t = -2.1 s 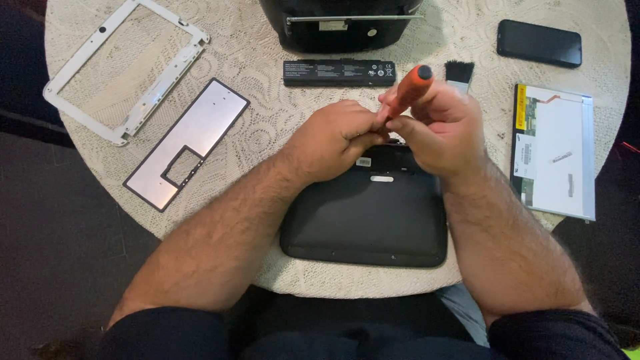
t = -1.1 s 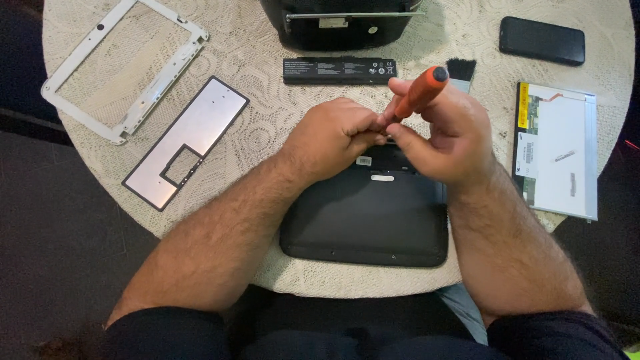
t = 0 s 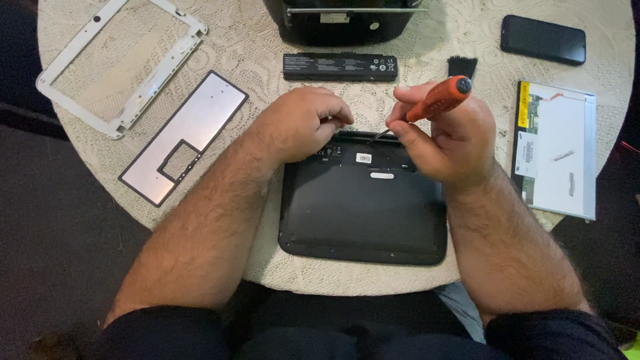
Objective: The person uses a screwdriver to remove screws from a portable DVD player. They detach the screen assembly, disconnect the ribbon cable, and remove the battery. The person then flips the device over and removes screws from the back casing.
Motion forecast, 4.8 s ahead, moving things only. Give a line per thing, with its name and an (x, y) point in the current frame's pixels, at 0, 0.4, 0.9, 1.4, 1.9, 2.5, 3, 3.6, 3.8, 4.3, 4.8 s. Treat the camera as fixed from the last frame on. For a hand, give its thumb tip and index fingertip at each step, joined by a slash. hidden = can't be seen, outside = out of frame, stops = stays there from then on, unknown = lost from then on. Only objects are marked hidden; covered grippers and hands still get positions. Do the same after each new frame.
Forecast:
orange-handled screwdriver: (420, 110) (451, 110) (467, 109) (452, 111) (455, 103) (456, 114) (423, 177) (368, 258) (375, 257) (502, 283) (482, 283)
left hand: (339, 122)/(350, 122) (354, 152)/(367, 136) (353, 139)/(355, 140) (213, 80)/(216, 79) (209, 84)/(210, 78) (282, 118)/(298, 113) (290, 144)/(300, 142) stops
right hand: (391, 119)/(396, 91) (414, 120)/(430, 86) (426, 117)/(447, 86) (415, 115)/(434, 91) (420, 108)/(438, 86) (425, 124)/(447, 88) (393, 209)/(411, 150) (345, 282)/(343, 246) (348, 282)/(344, 243) (467, 297)/(457, 270) (443, 288)/(444, 271)

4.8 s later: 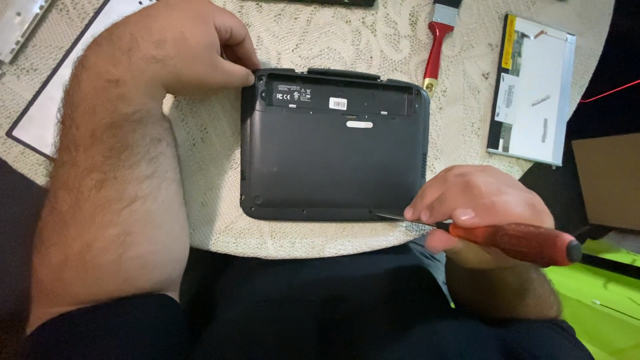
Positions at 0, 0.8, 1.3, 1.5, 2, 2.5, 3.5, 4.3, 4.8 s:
orange-handled screwdriver: (472, 234) (452, 190) (475, 227) (488, 250) (533, 267) (485, 249) (479, 242) (481, 245) (493, 244)
left hand: (243, 77)/(254, 78) (425, 218)/(400, 205) (416, 219)/(393, 213) (407, 228)/(386, 224) (417, 226)/(397, 238) (430, 244)/(413, 214) (425, 248)/(413, 215) (423, 241)/(413, 216) (422, 232)/(421, 220)
right hand: (431, 241)/(431, 223) (411, 213)/(418, 193) (464, 277)/(477, 229) (480, 289)/(447, 245) (580, 249)/(469, 278) (438, 263)/(471, 228) (438, 237)/(461, 225) (443, 243)/(456, 228) (459, 238)/(495, 218)

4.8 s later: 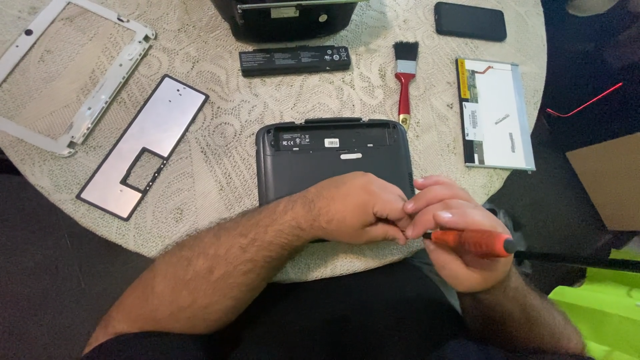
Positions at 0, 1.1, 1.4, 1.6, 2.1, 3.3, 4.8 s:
orange-handled screwdriver: (450, 238) (444, 241) (442, 232) (441, 238) (443, 233) (446, 237) (466, 244)
left hand: (405, 242)/(405, 234) (399, 245)/(391, 232) (397, 246)/(399, 231) (394, 239)/(398, 236) (389, 250)/(392, 228) (357, 216)/(369, 214) (359, 230)/(377, 216)
right hand: (429, 239)/(442, 216) (402, 247)/(416, 226) (411, 236)/(424, 206) (415, 241)/(424, 210) (411, 235)/(417, 204) (415, 239)/(427, 201) (434, 245)/(453, 207)

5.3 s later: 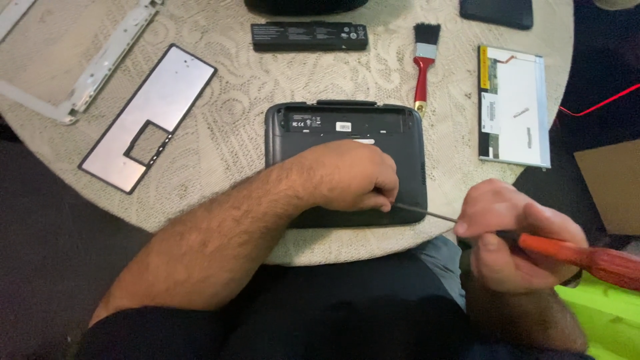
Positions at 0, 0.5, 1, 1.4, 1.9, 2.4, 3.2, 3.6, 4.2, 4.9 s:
orange-handled screwdriver: (530, 243) (543, 232) (535, 218) (402, 98) (356, 99) (438, 115) (332, 102) (320, 100) (320, 107) (319, 112)
black netbook-style device body: (346, 164) (346, 164) (346, 164) (332, 165) (331, 158) (338, 161) (335, 172) stops
left hand: (386, 209)/(380, 207) (176, 72)/(182, 69) (168, 87)/(156, 76) (250, 97)/(260, 93) (255, 106)/(264, 79) (252, 118)/(257, 89) (254, 131)/(284, 96) stops
right hand: (488, 241)/(546, 213) (559, 239)/(570, 203) (538, 238)/(557, 191) (384, 104)/(374, 72) (336, 107)/(326, 97) (444, 134)/(417, 98) (295, 137)/(299, 97) (291, 133)/(290, 91) (327, 148)/(309, 97) (310, 133)/(309, 97)

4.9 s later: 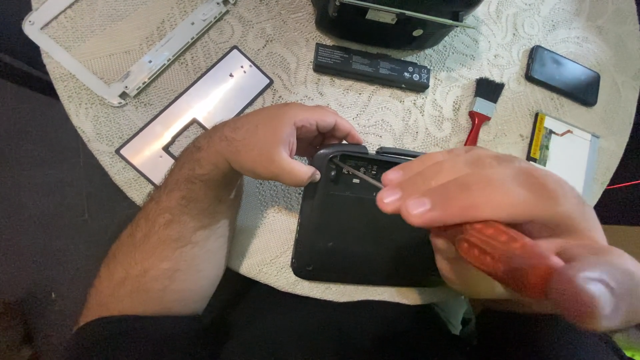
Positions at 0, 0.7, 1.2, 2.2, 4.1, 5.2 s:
orange-handled screwdriver: (460, 237) (425, 226) (430, 230) (440, 220) (490, 224) (615, 186)
black netbook-style device body: (378, 216) (378, 216) (379, 217) (379, 216) (392, 213) (394, 196)
left hand: (319, 177)/(361, 143) (322, 179)/(360, 143) (320, 180)/(360, 144) (319, 176)/(358, 142) (317, 173)/(353, 146) (299, 149)/(332, 127)
right hand: (423, 236)/(477, 243) (504, 309)/(478, 226) (513, 327)/(482, 218) (457, 253)/(511, 265) (492, 293)/(468, 255) (513, 337)/(507, 320)

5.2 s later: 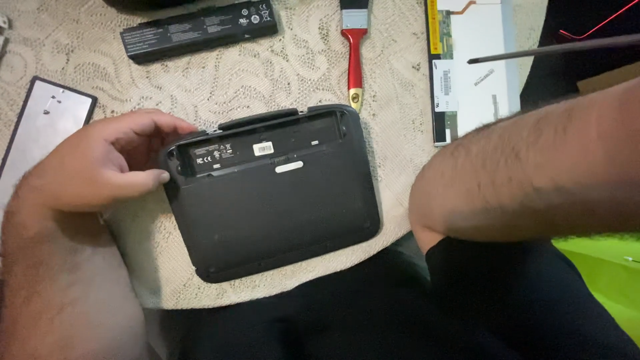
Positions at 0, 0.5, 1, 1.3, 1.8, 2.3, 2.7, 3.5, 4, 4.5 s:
orange-handled screwdriver: (570, 47) (531, 73) (486, 163) (382, 192) (379, 158) (377, 161) (396, 193) stops
black netbook-style device body: (272, 192) (290, 190) (292, 193) (289, 190) (292, 181) (285, 184) (301, 196) (257, 149) (214, 185) (258, 176)
left hand: (163, 175)/(195, 132) (181, 174)/(198, 146) (193, 176)/(209, 150) (193, 174)/(207, 147) (289, 265)/(299, 161) (293, 263)/(291, 170) (286, 258)/(295, 227) (305, 307)/(219, 168) (285, 265)/(281, 219) (291, 266)/(290, 229)
right hand: (505, 245)/(496, 230) (595, 234)/(579, 220) (555, 213)/(533, 198) (421, 221)/(429, 207) (404, 165)/(397, 173) (389, 166)/(385, 161) (371, 184)/(383, 181) (306, 295)/(306, 253) (350, 274)/(337, 247) (443, 152)/(427, 128)

